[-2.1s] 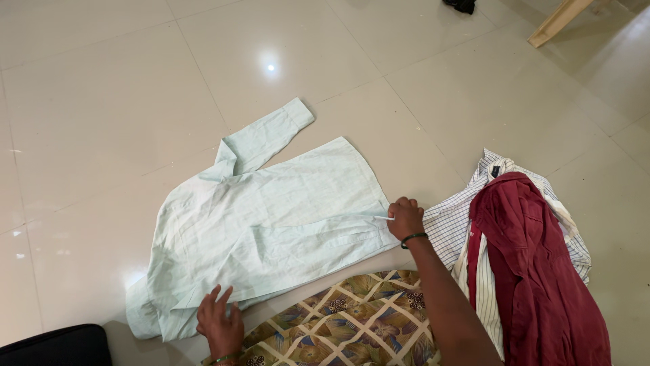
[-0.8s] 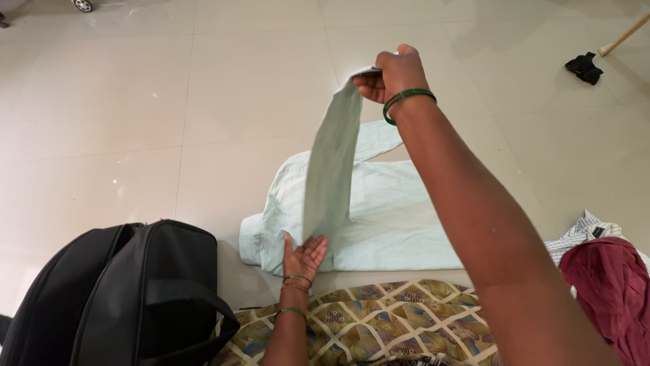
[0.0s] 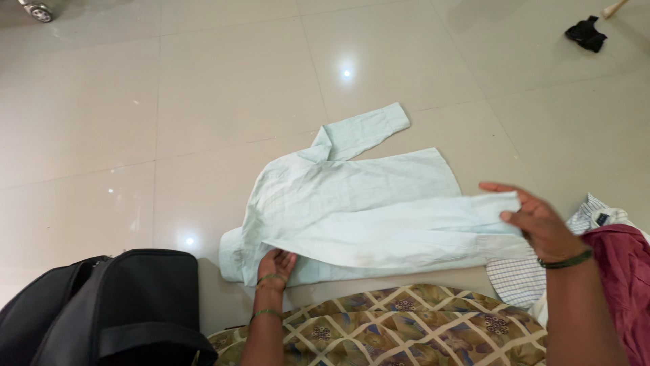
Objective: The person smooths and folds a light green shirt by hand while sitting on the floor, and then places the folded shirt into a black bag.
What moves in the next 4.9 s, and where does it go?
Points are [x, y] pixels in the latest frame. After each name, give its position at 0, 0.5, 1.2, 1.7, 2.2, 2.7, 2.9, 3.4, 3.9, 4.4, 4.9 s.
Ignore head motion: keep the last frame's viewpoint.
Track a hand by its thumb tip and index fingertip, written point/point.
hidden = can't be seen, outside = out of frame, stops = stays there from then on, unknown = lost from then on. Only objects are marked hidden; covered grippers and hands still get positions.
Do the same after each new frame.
light green shirt: [347, 208] [345, 208] [351, 210] [340, 212] [352, 212] [348, 211] [345, 213] [345, 221] [342, 225] [341, 221] [348, 227]
left hand: [276, 245]/[285, 246] [275, 251]/[276, 251] [272, 268]/[268, 261] [266, 287]/[255, 275] [307, 254]/[297, 232] [320, 260]/[316, 238] [310, 260]/[304, 237] [307, 279]/[302, 258] [300, 221]/[292, 200] [260, 194]/[249, 186] [288, 182]/[281, 177]
right hand: [501, 215]/[485, 188] [469, 232]/[470, 237] [473, 224]/[473, 221] [449, 224]/[454, 214] [396, 252]/[401, 227] [398, 248]/[406, 224] [404, 248]/[412, 223] [409, 241]/[419, 220] [360, 211]/[360, 187] [424, 174]/[432, 155] [425, 172]/[420, 167]

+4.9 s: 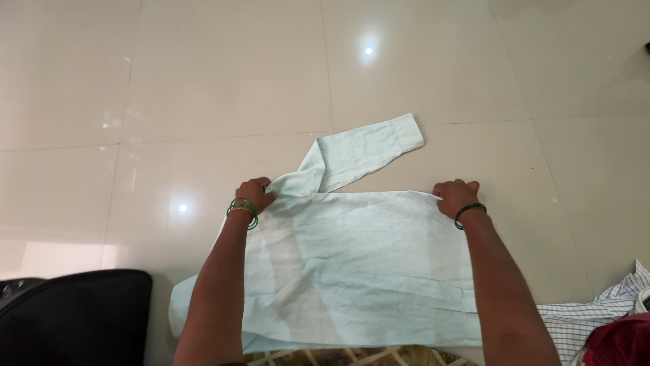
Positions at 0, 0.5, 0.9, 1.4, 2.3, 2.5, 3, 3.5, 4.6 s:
light green shirt: [340, 259] [342, 274] [334, 286] [343, 280] [340, 286] [338, 293] [339, 269] [336, 318] outside
left hand: [277, 196]/[270, 187] [250, 261]/[248, 256] [228, 288]/[235, 286] [255, 282]/[257, 260] [257, 282]/[263, 259] [254, 284]/[260, 261] [247, 315]/[251, 303] outside/[329, 362] outside
right hand: [442, 204]/[436, 196] [466, 264]/[460, 258] [458, 282]/[451, 274] [355, 194]/[352, 188] [402, 215]/[404, 210] [468, 300]/[444, 286] [363, 312]/[390, 291] [420, 354]/[422, 345] outside

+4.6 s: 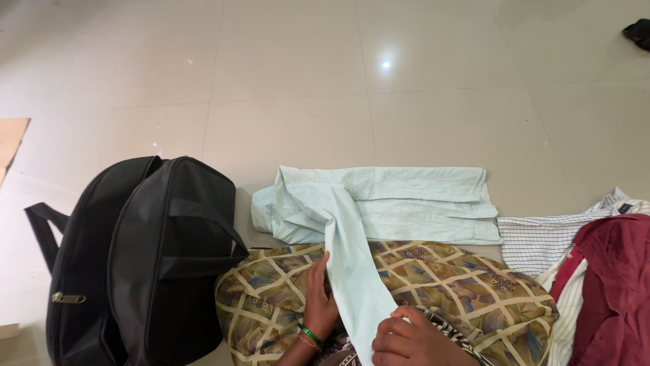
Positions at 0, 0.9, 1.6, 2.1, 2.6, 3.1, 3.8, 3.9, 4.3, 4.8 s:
light green shirt: [374, 207] [375, 202] [366, 210] [361, 208] [372, 206] stops
left hand: [342, 286]/[326, 257] [305, 232]/[316, 222] [313, 180]/[308, 177] [302, 174]/[302, 167] [305, 174]/[309, 164] [307, 171]/[312, 163] [306, 170]/[310, 164] [306, 172]/[311, 166] [313, 167]/[314, 155] [320, 184]/[321, 171]
right hand: outside/[378, 359] [437, 291]/[428, 280] [467, 188]/[466, 193] [466, 187]/[472, 181] [351, 239]/[352, 232] [345, 216]/[348, 222] [350, 221]/[351, 231] [348, 221]/[349, 231] [362, 235]/[359, 232] [337, 249]/[330, 227]

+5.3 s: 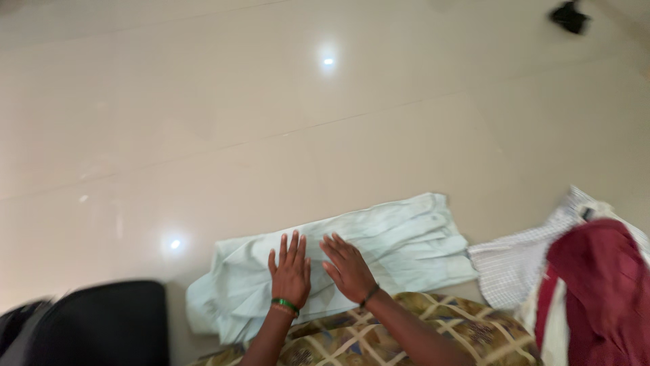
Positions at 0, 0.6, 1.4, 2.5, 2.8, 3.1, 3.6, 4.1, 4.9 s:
left hand: [307, 260]/[303, 237] [326, 277]/[314, 248] [324, 289]/[321, 258] [306, 289]/[315, 261] [301, 287]/[315, 264] [301, 289]/[317, 265] [327, 278]/[319, 251] [325, 282]/[313, 257] [417, 256]/[405, 225]
right hand: [325, 266]/[321, 245] [444, 222]/[448, 213] [441, 229]/[423, 208] [440, 230]/[427, 220] [445, 230]/[436, 223] [442, 242]/[434, 236] [427, 237]/[430, 215] [461, 234]/[466, 227] [442, 239]/[443, 240]

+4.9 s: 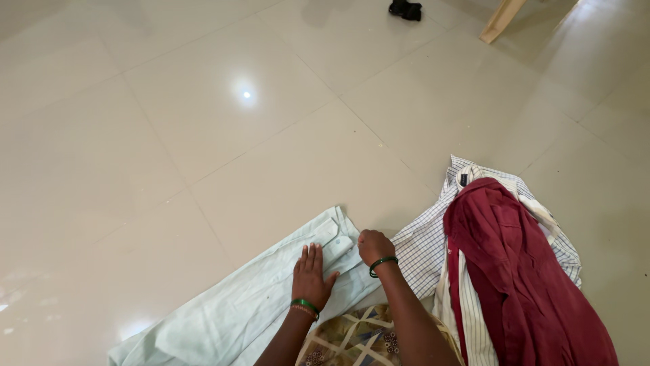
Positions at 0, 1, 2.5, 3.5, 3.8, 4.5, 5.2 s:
light green shirt: [254, 310] [264, 301] [263, 300] [251, 316] [246, 323] [261, 320] [268, 312]
left hand: [336, 272]/[317, 245] [325, 244]/[325, 222] [354, 263]/[331, 231] [243, 326]/[216, 313] [238, 330]/[212, 316] [224, 337]/[195, 326] [200, 337]/[175, 322]
right hand: [359, 243]/[361, 243] [347, 244]/[356, 238] [362, 239]/[361, 243] [351, 232]/[354, 216] [344, 223]/[353, 219] [349, 225]/[354, 220] [312, 260]/[314, 233]

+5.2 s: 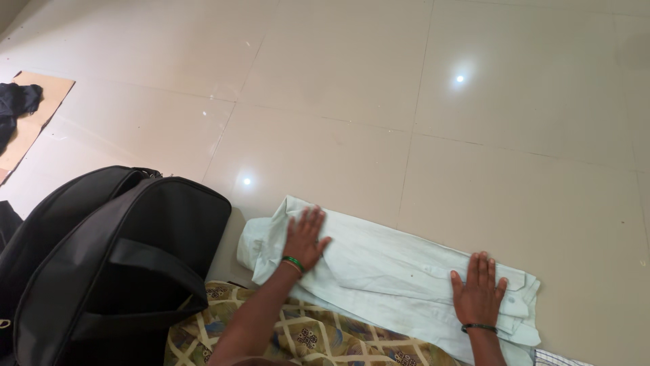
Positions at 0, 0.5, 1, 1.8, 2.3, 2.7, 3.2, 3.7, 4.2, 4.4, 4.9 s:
light green shirt: [386, 272] [380, 268] [381, 263] [382, 271] [403, 268] [390, 268] [380, 263] [383, 265] [371, 262] [343, 251] [340, 246]
left hand: [331, 239]/[324, 212] [328, 230]/[318, 205] [388, 279]/[385, 247] [500, 271]/[509, 252] [558, 277]/[566, 269] [414, 231]/[425, 221] [408, 249]/[409, 221] [446, 294]/[430, 260] [410, 270]/[395, 248] [352, 253]/[370, 248] [318, 249]/[321, 247]
right hand: [453, 272]/[475, 254] [458, 273]/[484, 255] [545, 305]/[554, 303] [507, 329]/[508, 336] [554, 336]/[568, 338] [415, 313]/[426, 290] [429, 308]/[436, 293] [472, 283]/[484, 289] [439, 268]/[454, 258] [378, 246]/[397, 233] [341, 277]/[355, 262]

